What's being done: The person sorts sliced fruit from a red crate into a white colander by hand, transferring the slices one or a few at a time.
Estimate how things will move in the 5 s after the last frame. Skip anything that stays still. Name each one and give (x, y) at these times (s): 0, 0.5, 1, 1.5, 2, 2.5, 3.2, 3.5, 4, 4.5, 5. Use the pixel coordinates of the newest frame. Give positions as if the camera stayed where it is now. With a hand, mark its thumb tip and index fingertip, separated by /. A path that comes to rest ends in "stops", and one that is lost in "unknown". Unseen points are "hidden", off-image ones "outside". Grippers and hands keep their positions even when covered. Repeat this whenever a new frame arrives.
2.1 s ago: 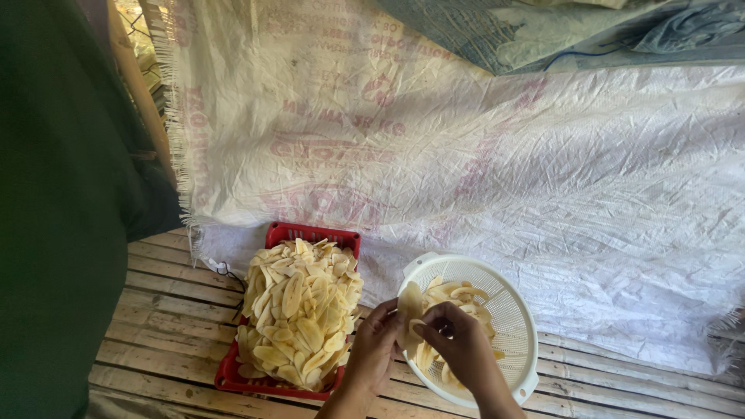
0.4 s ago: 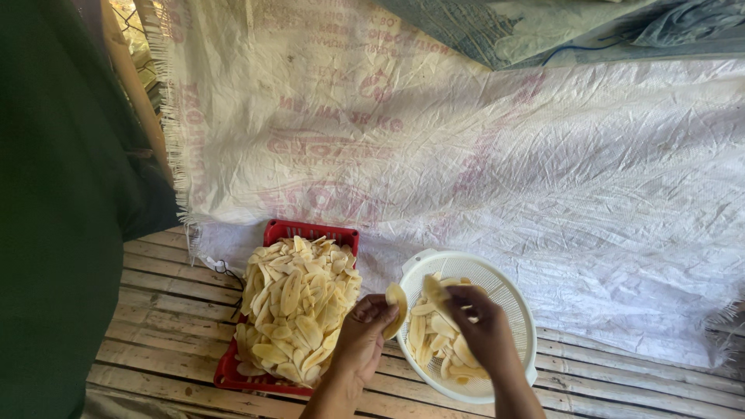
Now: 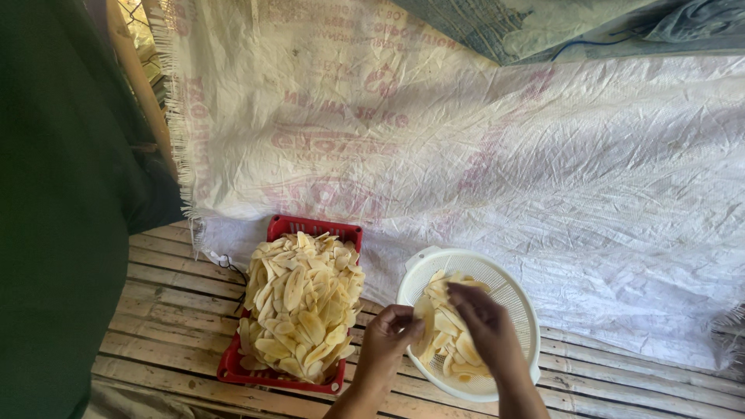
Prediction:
bunch of pale yellow fruit slices: hidden hidden hidden hidden (299, 296) (301, 299) (299, 283) (284, 263) (282, 261) (303, 273) (299, 280)
left hand: (422, 324)/(421, 316) (308, 271)/(306, 252) (300, 303)/(304, 272) (301, 301)/(298, 279) (295, 315)/(295, 287) (304, 323)/(299, 297) (269, 272)/(286, 269) (293, 284)/(287, 262) (295, 285)/(289, 261) (277, 278)/(284, 259) (266, 286)/(276, 269)
right hand: (456, 301)/(447, 290) (495, 281)/(486, 277) (486, 288)/(482, 282) (463, 301)/(459, 295) (451, 307)/(447, 300) (439, 315)/(435, 308) (363, 307)/(359, 295) (333, 286)/(328, 263) (353, 252)/(347, 245) (369, 298)/(376, 262) (349, 305)/(347, 301)

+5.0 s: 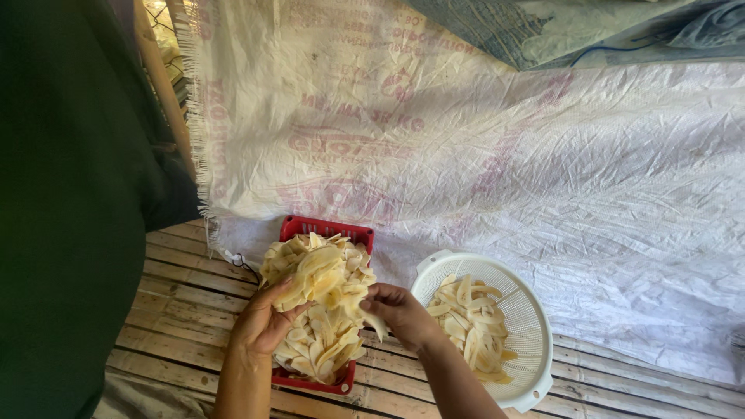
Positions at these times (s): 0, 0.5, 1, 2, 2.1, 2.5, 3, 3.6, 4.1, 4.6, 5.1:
bunch of pale yellow fruit slices: (317, 277) (345, 303) (355, 298) (374, 304) (373, 304) (380, 309) (386, 304) (393, 301) (391, 301) (391, 303) (385, 299)
left hand: (284, 282)/(294, 266) (312, 295)/(344, 287) (360, 310)/(350, 293) (383, 328)/(375, 295) (385, 330)/(377, 297) (389, 331)/(381, 299) (381, 305)/(383, 295) (400, 315)/(392, 291) (397, 312)/(390, 288) (395, 316)/(389, 292) (388, 312)/(381, 293)
right hand: (364, 303)/(362, 300) (366, 294)/(356, 286) (382, 298)/(383, 282) (397, 325)/(390, 308) (395, 323)/(388, 308) (417, 285)/(409, 274) (430, 285)/(421, 286) (457, 288)/(452, 274) (421, 314)/(416, 290) (444, 291)/(437, 282) (415, 325)/(422, 304)

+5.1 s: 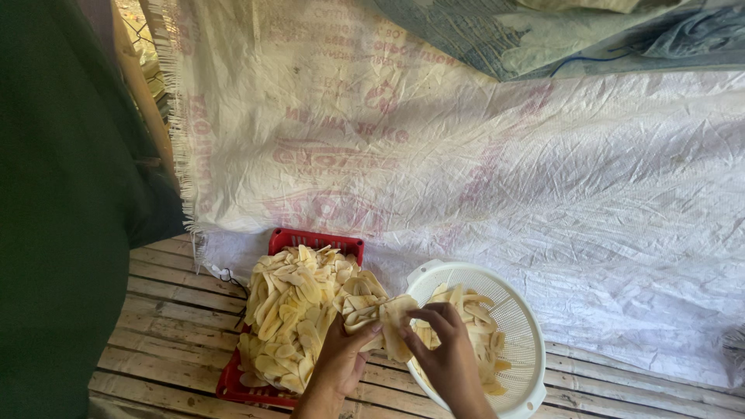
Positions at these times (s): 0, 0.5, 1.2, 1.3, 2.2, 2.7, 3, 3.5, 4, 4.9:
bunch of pale yellow fruit slices: (372, 308) (361, 310) (398, 310) (398, 310) (388, 310) (389, 311) (385, 311) (387, 311) (385, 310) (377, 313)
left hand: (376, 322)/(369, 303) (350, 316)/(358, 302) (413, 331)/(405, 304) (419, 330)/(407, 304) (415, 335)/(406, 310) (367, 325)/(388, 304) (373, 337)/(383, 303) (365, 320)/(374, 299) (374, 320)/(384, 302) (390, 330)/(377, 305)
right hand: (403, 335)/(410, 312) (384, 318)/(386, 311) (447, 295)/(441, 298) (443, 298)/(438, 299) (418, 326)/(421, 311) (434, 328)/(431, 305) (396, 351)/(395, 337) (452, 315)/(450, 302) (400, 352)/(402, 339) (410, 326)/(406, 310)

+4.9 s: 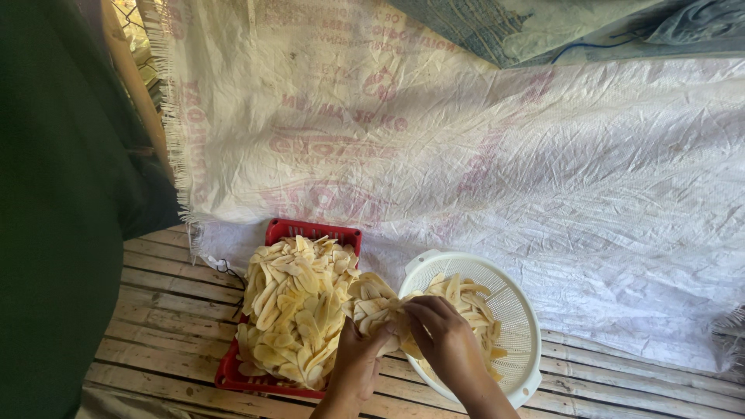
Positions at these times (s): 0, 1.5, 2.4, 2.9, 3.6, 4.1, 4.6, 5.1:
bunch of pale yellow fruit slices: (377, 307) (399, 305) (380, 302) (375, 302) (387, 304) (374, 304) stops
left hand: (390, 324)/(377, 299) (399, 314)/(388, 292) (407, 323)/(393, 301) (403, 322)/(387, 300) (403, 327)/(391, 303) (381, 315)/(367, 293) (394, 327)/(384, 307) (368, 311)/(364, 293)
right hand: (411, 321)/(407, 304) (456, 296)/(444, 298) (416, 324)/(420, 307) (425, 320)/(426, 300) (423, 312)/(426, 290) (475, 297)/(495, 268) (403, 320)/(409, 295) (419, 319)/(421, 300)

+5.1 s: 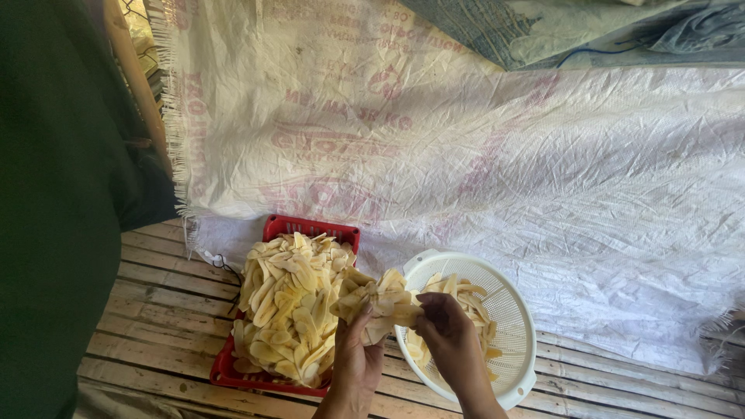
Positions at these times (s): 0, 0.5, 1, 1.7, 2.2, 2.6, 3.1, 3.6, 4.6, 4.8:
left hand: (366, 311)/(363, 292) (382, 322)/(369, 295) (388, 332)/(381, 304) (379, 323)/(368, 297) (389, 330)/(376, 300) (386, 333)/(377, 305) (358, 320)/(361, 294) (378, 332)/(371, 293) (368, 319)/(356, 290) (364, 316)/(351, 286)
right hand: (418, 319)/(421, 300) (413, 327)/(409, 304) (420, 320)/(413, 301) (429, 311)/(427, 295) (414, 312)/(412, 298) (415, 318)/(416, 296) (472, 294)/(476, 282) (396, 338)/(395, 310) (461, 301)/(458, 283) (475, 292)/(471, 284)

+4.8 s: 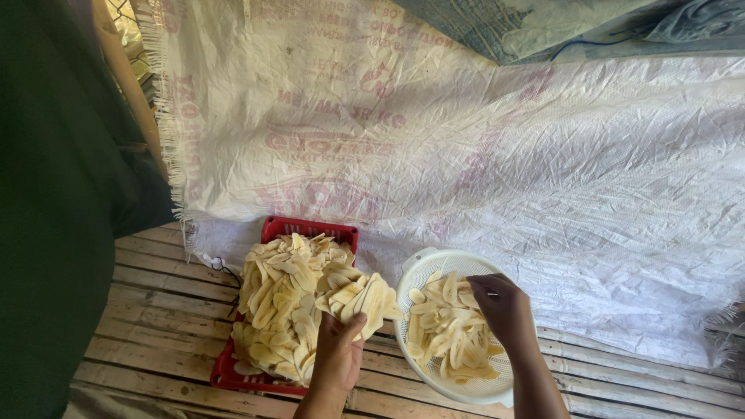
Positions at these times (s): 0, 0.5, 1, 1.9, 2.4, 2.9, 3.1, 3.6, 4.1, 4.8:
bunch of pale yellow fruit slices: (359, 299) (361, 296) (392, 305) (389, 305) (388, 304) (391, 304) (397, 310) (393, 311) (387, 301) (377, 301)
left hand: (361, 317)/(348, 287) (364, 313)/(353, 285) (400, 318)/(394, 300) (392, 316)/(386, 296) (389, 320)/(387, 294) (399, 340)/(392, 300) (397, 342)/(393, 304) (389, 328)/(392, 302) (392, 333)/(398, 313) (363, 313)/(369, 290)
right hand: (474, 289)/(470, 282) (470, 297)/(468, 294) (466, 292)/(463, 279) (489, 307)/(490, 295) (409, 346)/(404, 328) (434, 324)/(428, 314) (469, 306)/(461, 295) (427, 335)/(427, 314) (406, 344)/(403, 318) (462, 292)/(457, 280)

